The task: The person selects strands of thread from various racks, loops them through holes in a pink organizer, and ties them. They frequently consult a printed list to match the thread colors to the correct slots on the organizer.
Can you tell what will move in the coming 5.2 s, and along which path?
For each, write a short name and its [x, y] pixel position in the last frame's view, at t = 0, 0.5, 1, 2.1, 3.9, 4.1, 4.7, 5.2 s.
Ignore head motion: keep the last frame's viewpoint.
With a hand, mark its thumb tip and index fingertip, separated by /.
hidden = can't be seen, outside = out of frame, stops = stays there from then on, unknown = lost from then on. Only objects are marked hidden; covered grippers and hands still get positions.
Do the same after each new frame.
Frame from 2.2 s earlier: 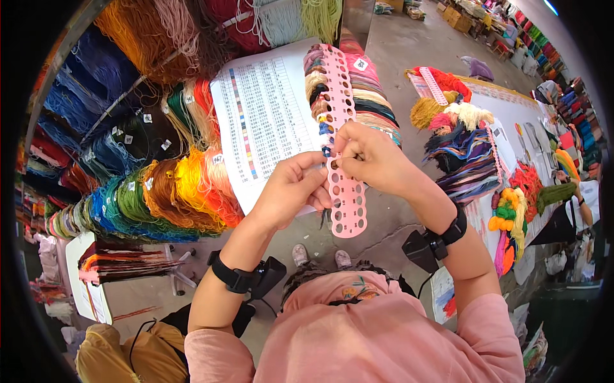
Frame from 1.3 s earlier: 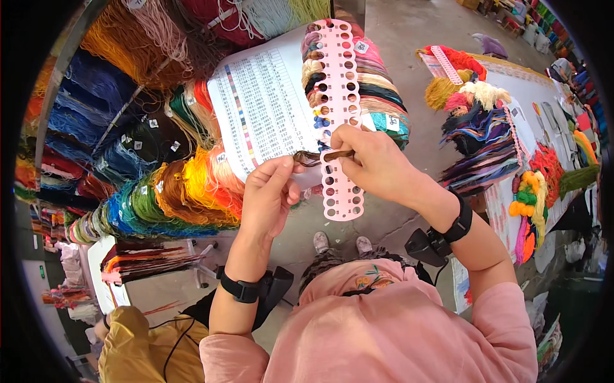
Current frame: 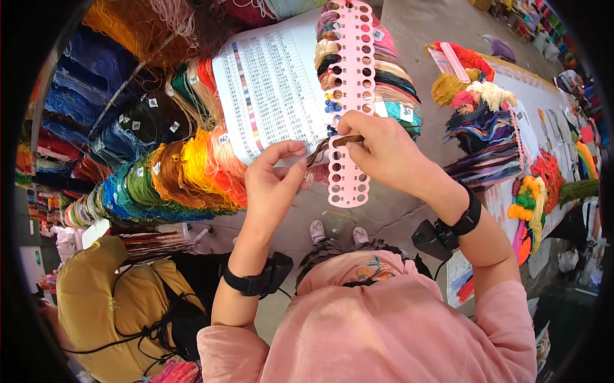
pink thread organizer: [353, 101] [348, 111] [350, 113] [355, 101] [340, 105] [338, 104] [347, 92] [354, 94]
brown thread strands: [324, 146] [325, 150] [326, 152] [313, 142] [314, 155] [313, 153] [316, 128] [361, 103]
left hand: [302, 162]/[301, 147] [317, 177]/[310, 167] [323, 174]/[317, 170] [266, 150]/[311, 121] [313, 177]/[313, 168] [313, 170]/[313, 161] [285, 140]/[305, 124] [334, 114]/[345, 127]
right hand: [359, 144]/[350, 135] [353, 153]/[348, 142] [353, 154]/[348, 144] [330, 174]/[327, 154] [345, 157]/[343, 151] [344, 154]/[342, 150] [361, 131]/[353, 118] [401, 110]/[398, 96]

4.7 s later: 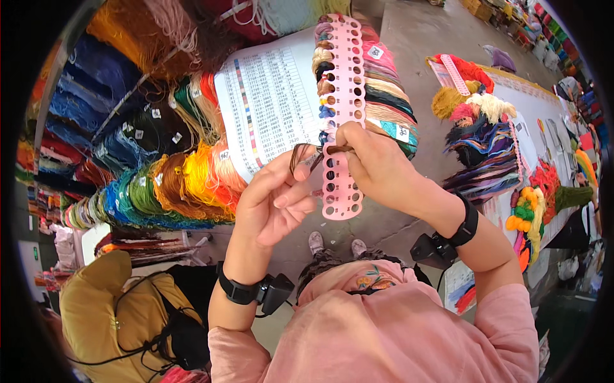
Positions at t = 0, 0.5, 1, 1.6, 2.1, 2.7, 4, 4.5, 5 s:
pink thread organizer: [343, 115] [349, 117] [378, 122] [484, 121] [458, 170] [407, 330] outside [146, 372] [112, 365]
printed color list: [271, 101] [271, 101] [271, 101] [271, 101] [301, 171] outside hidden hidden hidden
brown thread strands: [312, 151] [353, 127] [340, 157] [388, 225] hidden hidden hidden hidden hidden
left hand: [282, 164]/[302, 148] [330, 136]/[340, 150] [268, 162]/[277, 171] [234, 243]/[233, 230] [287, 256]/[280, 239] outside unknown
right hand: [356, 153]/[348, 141] [394, 134]/[392, 120] [403, 174]/[389, 180] [493, 213]/[485, 208] [472, 245]/[465, 242] [426, 332]/[427, 325] outside [154, 376]/[156, 377] [116, 366]/[118, 366]

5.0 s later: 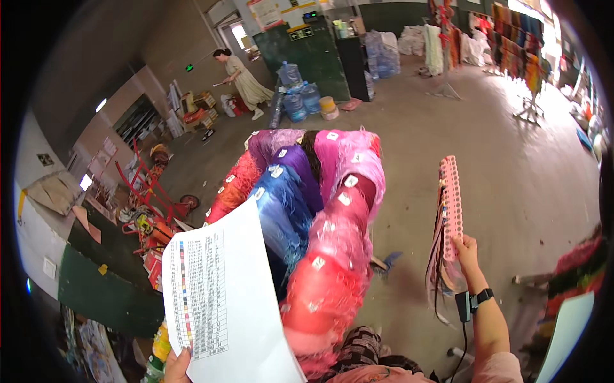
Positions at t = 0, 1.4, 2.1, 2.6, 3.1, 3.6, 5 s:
pink thread organizer: [452, 206] [299, 128] [309, 123] stops
printed color list: [225, 297] [349, 146] [355, 142] stops
dark olive-black thread strands: hidden [335, 161] [335, 161] [351, 147] [370, 142] [458, 149] [355, 146]
left hand: [188, 358]/[193, 340] [408, 167]/[401, 187] [388, 98]/[381, 101] [360, 116]/[356, 117] [364, 117]/[362, 115] [484, 125]/[482, 123] [353, 114]/[350, 116]
right hand: [454, 237]/[451, 244] [315, 115]/[317, 120] [352, 132]/[351, 134] [347, 118]/[349, 119] [358, 121]/[360, 123] [358, 135]/[355, 137] [348, 112]/[351, 115]

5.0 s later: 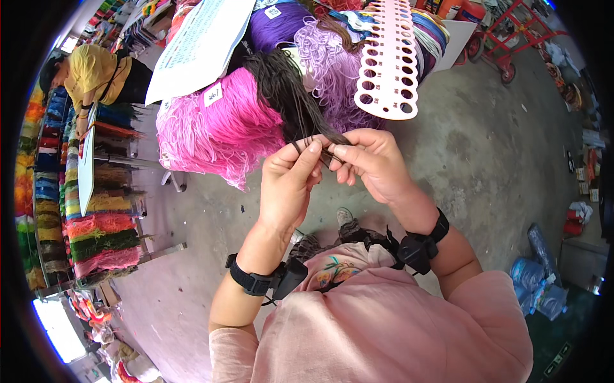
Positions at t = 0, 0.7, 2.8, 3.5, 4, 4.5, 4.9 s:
pink thread organizer: [391, 54] [391, 54] [391, 54] [409, 28] [408, 12] [416, 16] [417, 20]
dark olive-black thread strands: [324, 144] [243, 230] [434, 21] [387, 76] [398, 66] stops
left hand: [317, 147]/[328, 143] [213, 269]/[219, 275] [253, 153]/[273, 155] [410, 59]/[409, 62] [410, 43]/[418, 47] [416, 39]/[423, 43] [418, 41]/[426, 48]
right hand: [341, 146]/[330, 149] [266, 126]/[244, 130] unknown

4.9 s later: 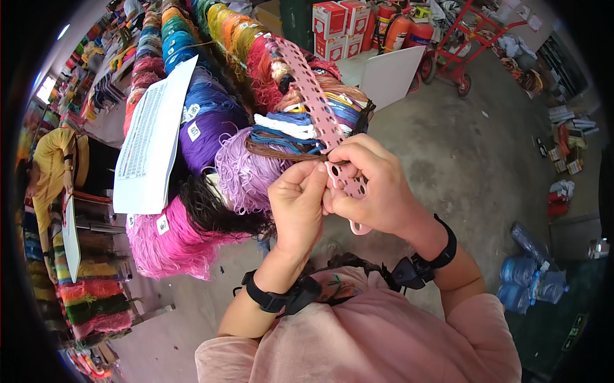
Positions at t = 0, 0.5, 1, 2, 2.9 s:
pink thread organizer: [324, 126] [321, 123] [327, 122] [293, 131] [286, 125]
printed color list: [152, 142] [152, 142] [152, 142] [152, 142] [140, 162]
brown thread strands: [280, 154] [280, 154] [280, 154] [266, 174] hidden
dark olive-black thread strands: [326, 163] [295, 179] [309, 174] [210, 301] hidden
left hand: [319, 165]/[330, 168] [273, 191]/[288, 186] [303, 195]/[315, 174] [148, 327]/[154, 327] [105, 225]/[109, 214]
right hand: [337, 192]/[339, 163] [340, 189]/[332, 167] [348, 178]/[338, 159] [362, 189]/[351, 192] [317, 197]/[313, 197]

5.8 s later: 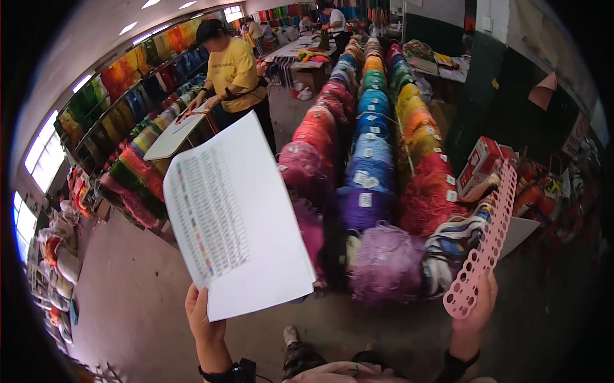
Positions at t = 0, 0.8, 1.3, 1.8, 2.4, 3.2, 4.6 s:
pink thread organizer: [492, 239] [327, 170] [377, 168] [355, 38] [365, 46] [365, 44] [363, 41]
printed color list: [238, 220] [206, 153] [268, 96] [302, 52] [352, 36] [374, 49] [368, 34]
left hand: [203, 288]/[208, 276] [172, 177]/[177, 174] [240, 103]/[245, 104] [280, 58]/[284, 58] [334, 34]/[337, 35] [357, 38]/[362, 38] [376, 40]/[376, 42]
right hand: [484, 271]/[475, 258] [311, 188]/[314, 184] [338, 165]/[350, 172] [333, 37]/[343, 41] [350, 44]/[352, 48] [358, 44]/[360, 43] [373, 43]/[373, 43]

